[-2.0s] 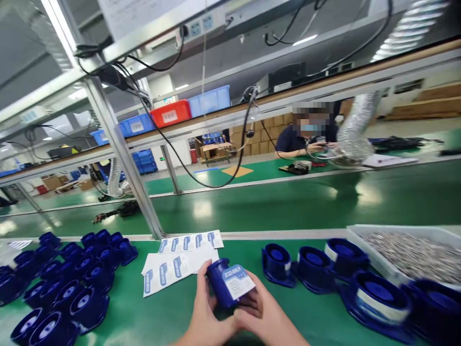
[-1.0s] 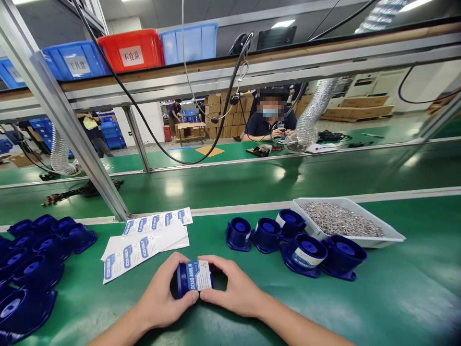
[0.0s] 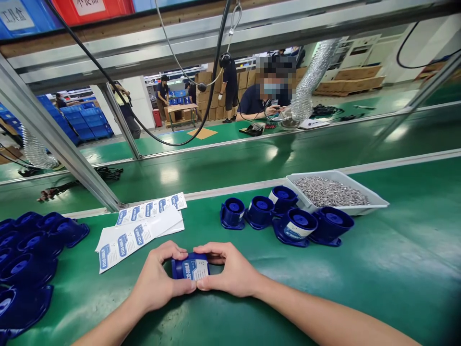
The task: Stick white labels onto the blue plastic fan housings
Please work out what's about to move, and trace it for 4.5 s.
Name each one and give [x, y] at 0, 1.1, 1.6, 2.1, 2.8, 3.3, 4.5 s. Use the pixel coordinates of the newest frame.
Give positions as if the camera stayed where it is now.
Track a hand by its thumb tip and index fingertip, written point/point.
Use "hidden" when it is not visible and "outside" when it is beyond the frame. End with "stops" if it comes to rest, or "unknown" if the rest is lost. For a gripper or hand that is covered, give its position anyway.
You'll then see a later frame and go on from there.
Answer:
blue plastic fan housing: [189, 268] [190, 270] [189, 269] [190, 270] [194, 277] [195, 277] [195, 282]
left hand: [192, 286]/[185, 266] [197, 279]/[186, 268] [198, 282]/[186, 266] [200, 277]/[189, 257] [199, 261]/[191, 253] [193, 256]/[188, 250] [178, 261]/[185, 247]
right hand: [198, 291]/[192, 252] [201, 290]/[192, 253] [201, 291]/[193, 253] [202, 286]/[195, 257] [199, 264]/[199, 259] [199, 306]/[199, 265] [189, 311]/[189, 274]

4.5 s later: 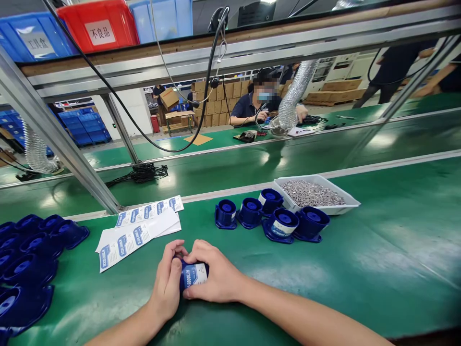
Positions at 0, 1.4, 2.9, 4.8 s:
blue plastic fan housing: [191, 275] [196, 245] [183, 257] [212, 243]
left hand: [175, 256]/[182, 245] [173, 260]/[176, 230] [190, 277]/[176, 235] unknown
right hand: [185, 301]/[185, 268] [207, 240]/[187, 238] [192, 263]/[188, 233] [219, 272]/[205, 232]

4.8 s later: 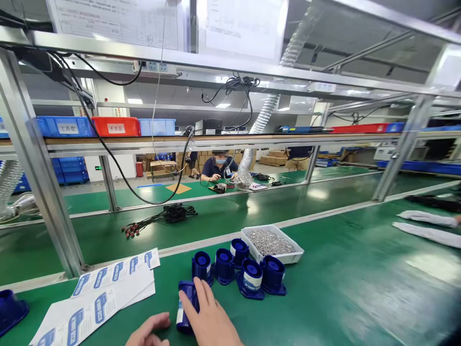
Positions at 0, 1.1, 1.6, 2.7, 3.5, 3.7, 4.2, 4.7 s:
blue plastic fan housing: [188, 306] hidden [226, 275] stops
blue plastic fan housing: [9, 309] [9, 309] [9, 309] [9, 309] [161, 310] [171, 313] [173, 331] [170, 336]
white and blue label: [105, 306] [105, 306] [102, 304] hidden [179, 270] [182, 269] [177, 274] [178, 269]
white label backing sheet: [99, 310] [99, 310] [102, 306] [107, 303] stops
right hand: outside/[181, 290] [204, 273]/[200, 260] [115, 311]/[106, 302] [165, 289]/[162, 268] [182, 329]/[182, 269] [192, 295]/[183, 268] [190, 295]/[181, 275] [187, 299]/[186, 271]

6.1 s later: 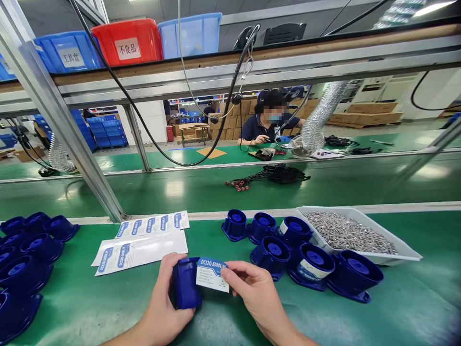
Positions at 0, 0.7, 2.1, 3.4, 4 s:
white and blue label: [212, 276] [209, 294] stops
left hand: [185, 303]/[185, 259] [185, 313]/[190, 262] stops
right hand: [220, 269]/[219, 270] [211, 286]/[214, 286] [210, 290]/[212, 291] stops

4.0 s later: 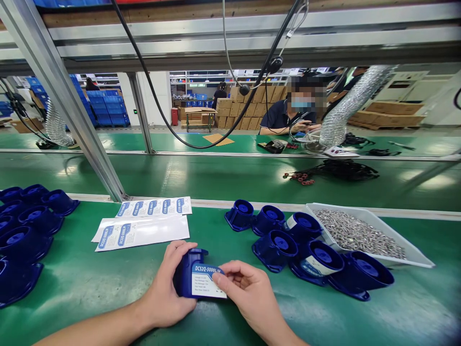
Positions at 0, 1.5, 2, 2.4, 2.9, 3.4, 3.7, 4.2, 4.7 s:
blue plastic fan housing: [192, 274] [191, 275] [195, 275] [200, 278] [203, 282] [204, 283] [206, 283] [207, 282] [201, 264]
white and blue label: [210, 281] [209, 280] [208, 281] [212, 286] [216, 293] [217, 289] [216, 288] [217, 290] [206, 262]
left hand: [186, 294]/[198, 247] [185, 295]/[197, 248] [191, 292]/[196, 253] [192, 293]/[201, 256] [201, 295]/[210, 263] [203, 300]/[212, 263] [209, 303]/[212, 261] [200, 291]/[208, 260] [189, 286]/[185, 242]
right hand: [213, 275]/[214, 275] [211, 272]/[214, 274] [221, 254]/[220, 249] [211, 270]/[208, 251] [203, 276]/[205, 252] [201, 305]/[206, 254] [201, 313]/[208, 254] [210, 274]/[208, 245] [206, 297]/[215, 233]

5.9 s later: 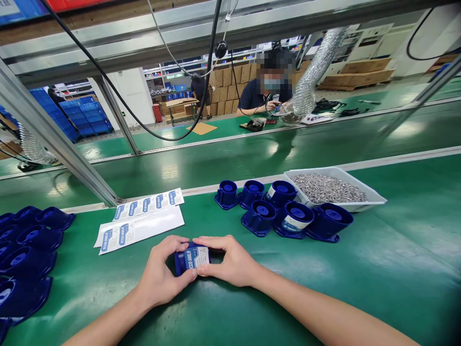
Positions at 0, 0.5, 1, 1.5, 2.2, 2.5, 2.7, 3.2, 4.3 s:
blue plastic fan housing: [192, 259] [191, 259] [191, 259] [191, 259] [192, 262] [195, 266] [195, 266] [195, 267] [197, 270]
white and blue label: [197, 258] [198, 260] [197, 259] [199, 260] [200, 263] [203, 270] [203, 270] [201, 269] [200, 272]
left hand: [194, 268]/[186, 254] [194, 271]/[187, 261] [195, 270]/[185, 246] [201, 269]/[188, 241] [199, 257]/[187, 241] [199, 255]/[191, 245] [199, 252]/[191, 244] [190, 250]/[188, 241] [181, 253]/[186, 238]
right hand: [197, 275]/[191, 241] [198, 278]/[192, 246] [201, 276]/[193, 248] [203, 277]/[195, 249] [201, 264]/[195, 246] [202, 263]/[201, 255] [202, 255]/[203, 254] [198, 290]/[200, 258] [189, 288]/[198, 263]

